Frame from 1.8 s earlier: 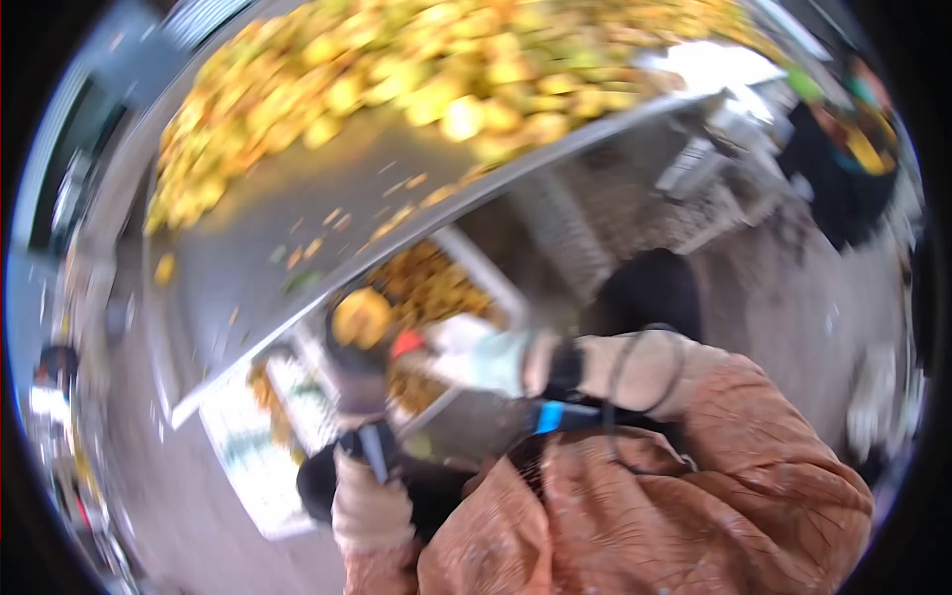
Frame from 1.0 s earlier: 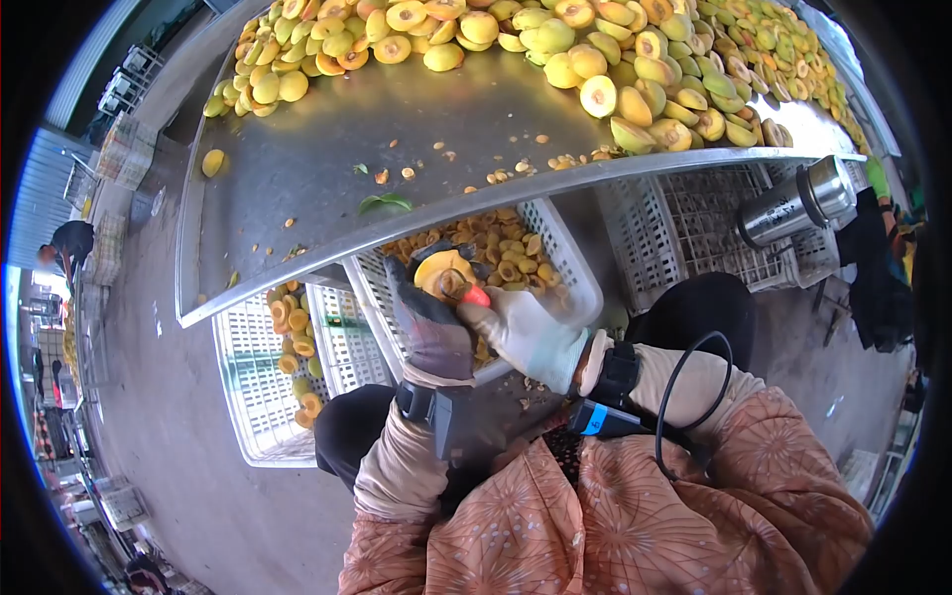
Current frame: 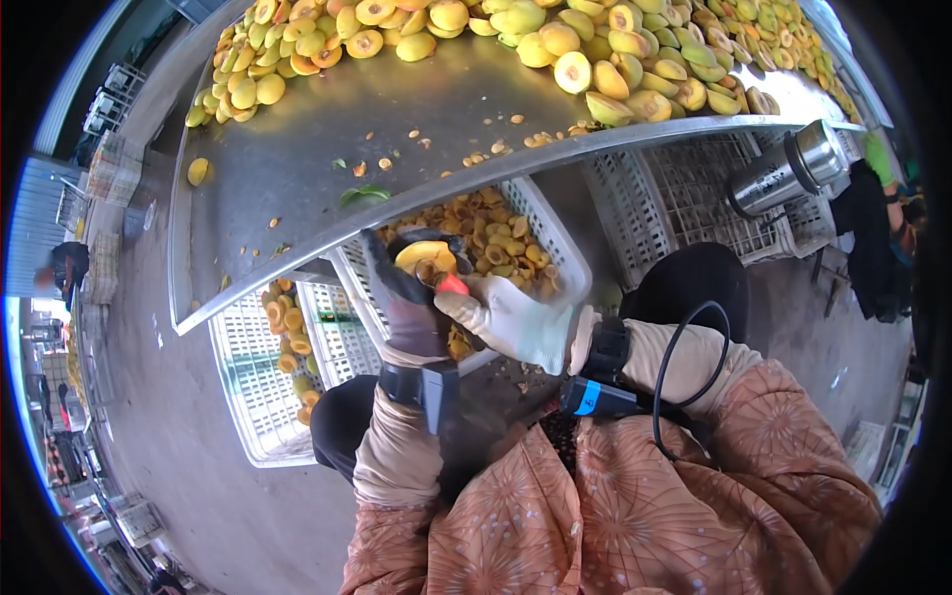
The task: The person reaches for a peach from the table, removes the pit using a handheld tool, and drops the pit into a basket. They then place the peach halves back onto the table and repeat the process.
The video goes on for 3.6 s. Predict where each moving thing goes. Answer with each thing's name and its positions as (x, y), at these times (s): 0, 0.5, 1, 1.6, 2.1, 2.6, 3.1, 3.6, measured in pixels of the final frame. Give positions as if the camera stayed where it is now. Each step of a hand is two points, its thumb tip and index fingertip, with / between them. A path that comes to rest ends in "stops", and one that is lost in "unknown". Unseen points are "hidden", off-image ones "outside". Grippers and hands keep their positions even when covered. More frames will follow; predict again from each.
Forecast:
red-handled pitting tool: (451, 284) (435, 313) (507, 300) (527, 274) (480, 271) (450, 284) (461, 286) (466, 282)
yellow peach half: (573, 71) (573, 71) (573, 71) (553, 96) (409, 264) (416, 274) (435, 282) (443, 268)
left hand: (362, 239)/(401, 220) (360, 228)/(406, 244) (428, 133)/(429, 105) (580, 96)/(555, 73) (397, 262)/(392, 226) (406, 269)/(342, 247) (439, 267)/(426, 243) (390, 232)/(436, 242)
right hand: (435, 298)/(442, 304) (442, 327)/(466, 356) (533, 305)/(521, 298) (551, 284)/(546, 280) (481, 293)/(482, 288) (452, 301)/(470, 288) (489, 302)/(492, 288) (472, 307)/(488, 295)

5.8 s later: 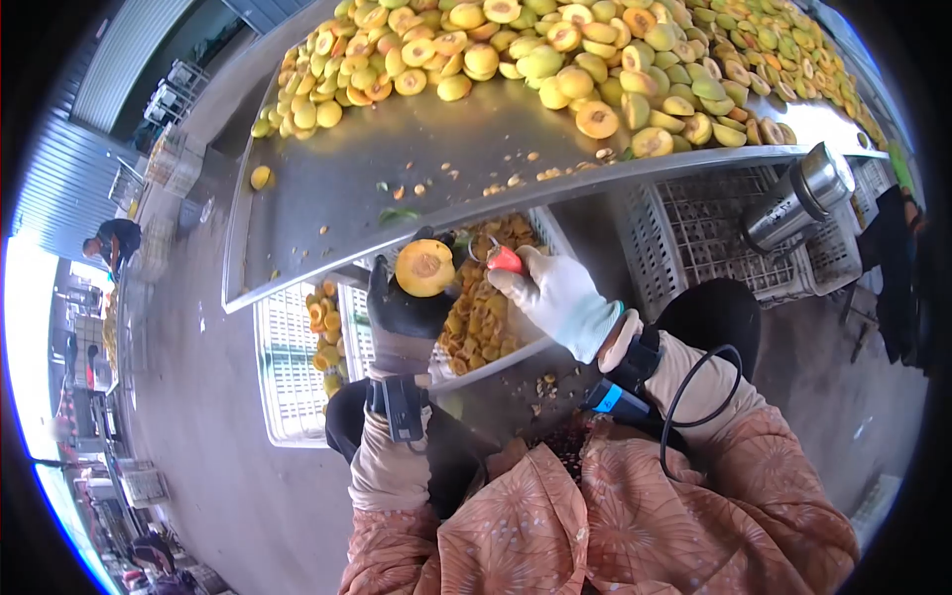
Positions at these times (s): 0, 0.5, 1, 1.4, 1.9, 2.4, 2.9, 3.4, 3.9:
red-handled pitting tool: (501, 259) (453, 307) (466, 310) (465, 303) (458, 328) (498, 316) (521, 289) (538, 273) (464, 292)
yellow peach half: (424, 268) (423, 306) (441, 303) (442, 291) (437, 312) (291, 328) hidden hidden hidden
yellow peach half: (597, 119) (597, 119) (597, 119) (597, 119) (597, 119) (597, 119) (597, 119) (499, 183) (418, 275)
left hand: (442, 273)/(436, 247) (432, 296)/(416, 270) (441, 292)/(397, 269) (371, 293)/(429, 261) (374, 293)/(436, 290) (293, 325)/(308, 283) (585, 116)/(564, 113) (510, 185)/(498, 155) (382, 258)/(414, 250)
right hand: (497, 277)/(518, 270) (451, 321)/(475, 313) (468, 329)/(490, 325) (455, 317)/(477, 333) (446, 336)/(457, 335) (498, 325)/(511, 320) (526, 305)/(539, 297) (545, 286)/(556, 280) (457, 308)/(477, 305)

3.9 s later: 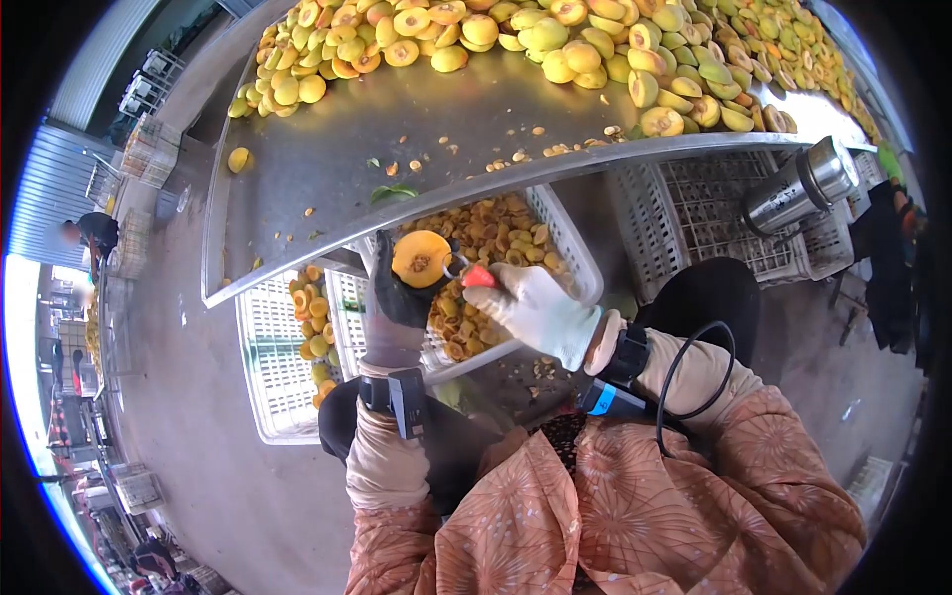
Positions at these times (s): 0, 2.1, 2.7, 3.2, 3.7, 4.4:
red-handled pitting tool: (474, 275) (510, 253) (530, 241) (631, 152) (505, 264) (475, 272)
yellow peach half: (421, 257) (449, 270) hidden hidden hidden hidden
yellow peach half: hidden hidden hidden (590, 57) (447, 237) (446, 261)
left hand: (381, 239)/(415, 230) (456, 260)/(442, 237) (314, 209)/(294, 202) (590, 73)/(588, 42) (451, 229)/(439, 205) (439, 249)/(442, 234)
right hand: (469, 294)/(487, 289) (503, 280)/(511, 235) (530, 262)/(543, 231) (616, 164)/(619, 153) (505, 287)/(524, 272) (466, 283)/(478, 291)

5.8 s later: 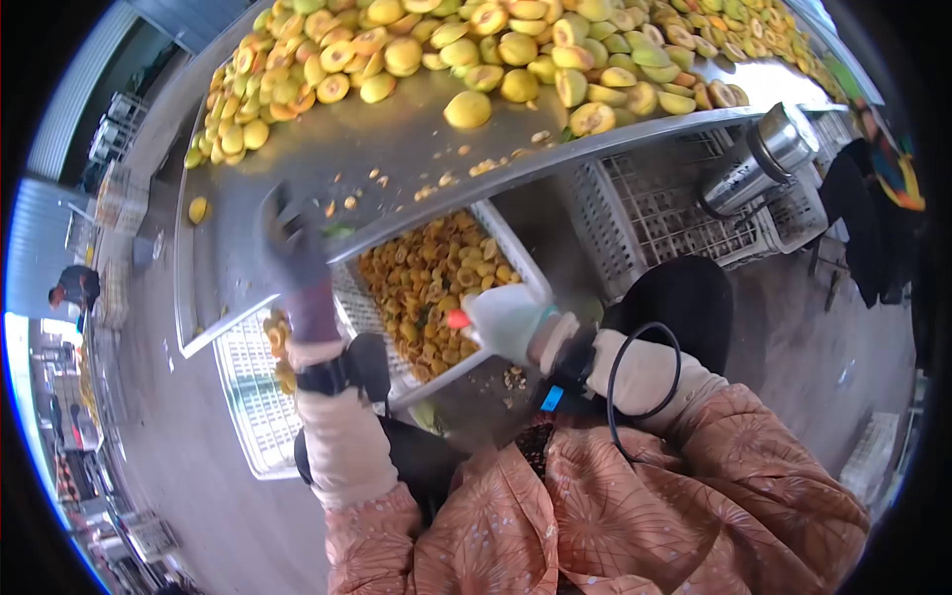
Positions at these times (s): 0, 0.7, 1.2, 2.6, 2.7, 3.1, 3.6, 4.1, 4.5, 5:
red-handled pitting tool: (457, 318) (449, 284) (394, 313) (434, 337) (441, 331) (430, 325) (409, 313) (390, 325) (388, 337) (408, 327)
yellow peach half: (467, 110) (368, 200) (360, 307) (236, 355) hidden hidden hidden hidden hidden hidden
yellow peach half: (483, 77) (483, 77) (483, 77) (483, 77) (483, 77) (491, 76) (349, 310) (366, 320) (366, 321) (297, 328)
left hand: (310, 211)/(284, 192) (362, 222)/(365, 190) (370, 317)/(330, 279) (273, 242)/(255, 234) (396, 124)/(384, 105) (502, 80)/(475, 79) (355, 313)/(338, 281) (304, 312)/(357, 288) (305, 317)/(357, 289) (253, 355)/(277, 313)
right hand: (472, 325)/(475, 321) (453, 300)/(471, 292) (392, 329)/(409, 322) (447, 347)/(462, 339) (458, 347)/(472, 332) (472, 315)/(486, 303) (406, 331)/(421, 321) (377, 339)/(394, 332) (373, 349)/(396, 362) (417, 343)/(447, 350)

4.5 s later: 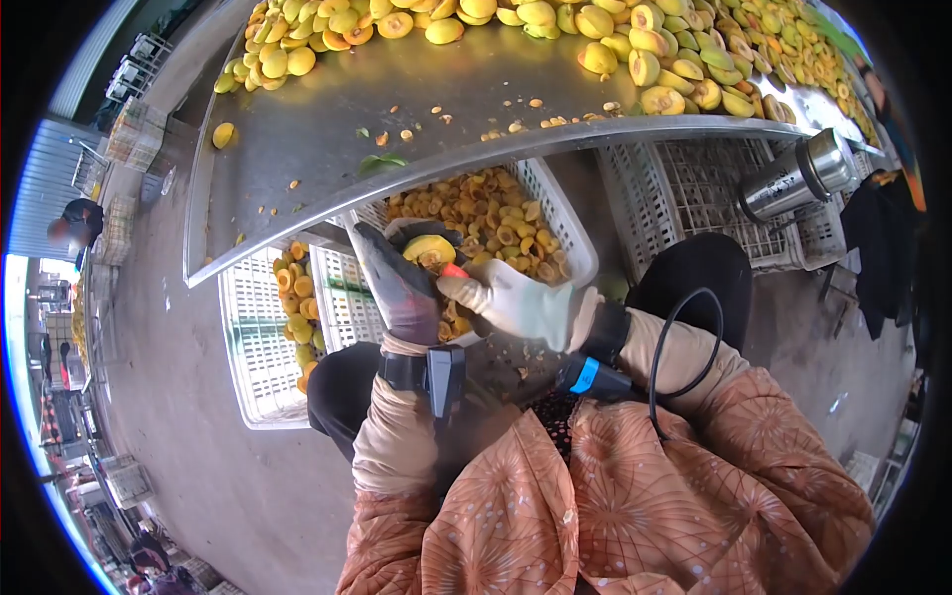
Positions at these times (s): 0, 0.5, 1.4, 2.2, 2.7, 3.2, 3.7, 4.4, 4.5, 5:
red-handled pitting tool: (452, 272) (465, 267) (520, 170) (439, 214) (399, 232) (381, 242) (392, 230) (407, 227) (407, 228) (416, 236)
yellow peach half: (428, 251) (330, 258) hidden hidden hidden hidden hidden hidden hidden hidden
yellow peach half: hidden hidden outside (402, 201) (362, 220) (357, 232) (366, 222) (381, 219) (380, 218) (391, 225)
left hand: (362, 236)/(419, 217) (276, 283)/(309, 241) (426, 4)/outside (414, 196)/(397, 159) (297, 221)/(343, 182) (305, 242)/(336, 205) (340, 222)/(343, 205) (331, 223)/(356, 195) (334, 222)/(358, 199) (321, 217)/(373, 189)
right hand: (438, 280)/(451, 303) (474, 286)/(502, 299) (520, 179)/(550, 178) (433, 230)/(453, 234) (382, 245)/(415, 241) (361, 255)/(378, 266) (376, 237)/(384, 253) (389, 236)/(405, 254) (390, 239)/(403, 255) (402, 247)/(424, 259)

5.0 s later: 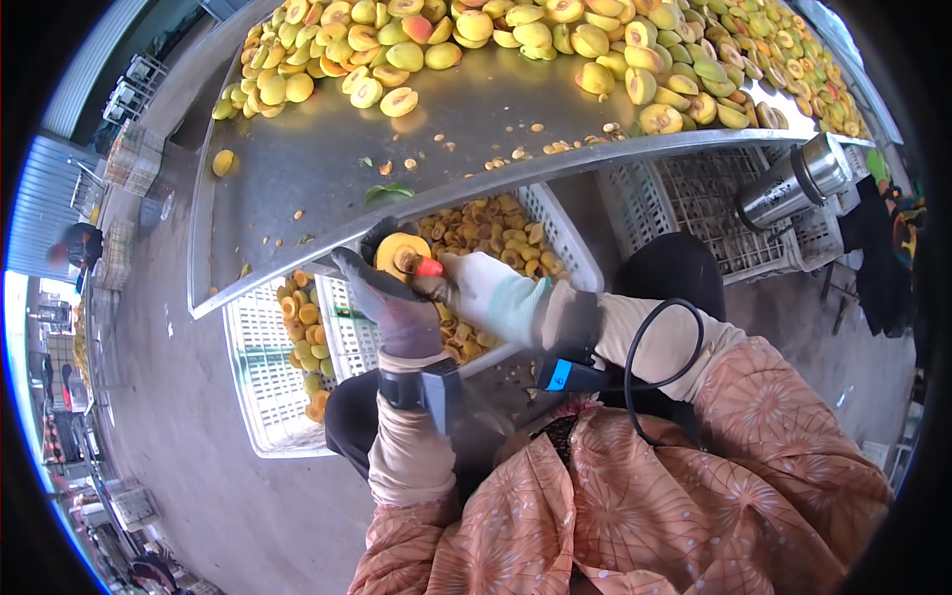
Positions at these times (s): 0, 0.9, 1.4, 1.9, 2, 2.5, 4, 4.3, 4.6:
red-handled pitting tool: (427, 268) (436, 307) (495, 265) (513, 208) (501, 227) (455, 265) (456, 268) (464, 286) (449, 278)
yellow peach half: (399, 101) (399, 101) (399, 101) (410, 124) (399, 196) (414, 259) (427, 262) (437, 281) (423, 270)
left hand: (332, 251)/(381, 221) (327, 244)/(365, 237) (345, 119)/(352, 123) (417, 130)/(416, 117) (399, 191)/(409, 171) (347, 246)/(407, 217) (422, 261)/(368, 234) (418, 262)/(427, 236) (335, 267)/(401, 235)
right hand: (414, 280)/(434, 290) (435, 332)/(432, 311) (499, 277)/(521, 267) (511, 227)/(532, 227) (499, 247)/(514, 243) (452, 283)/(460, 278) (455, 282)/(473, 284) (459, 298)/(476, 305) (444, 283)/(469, 319)

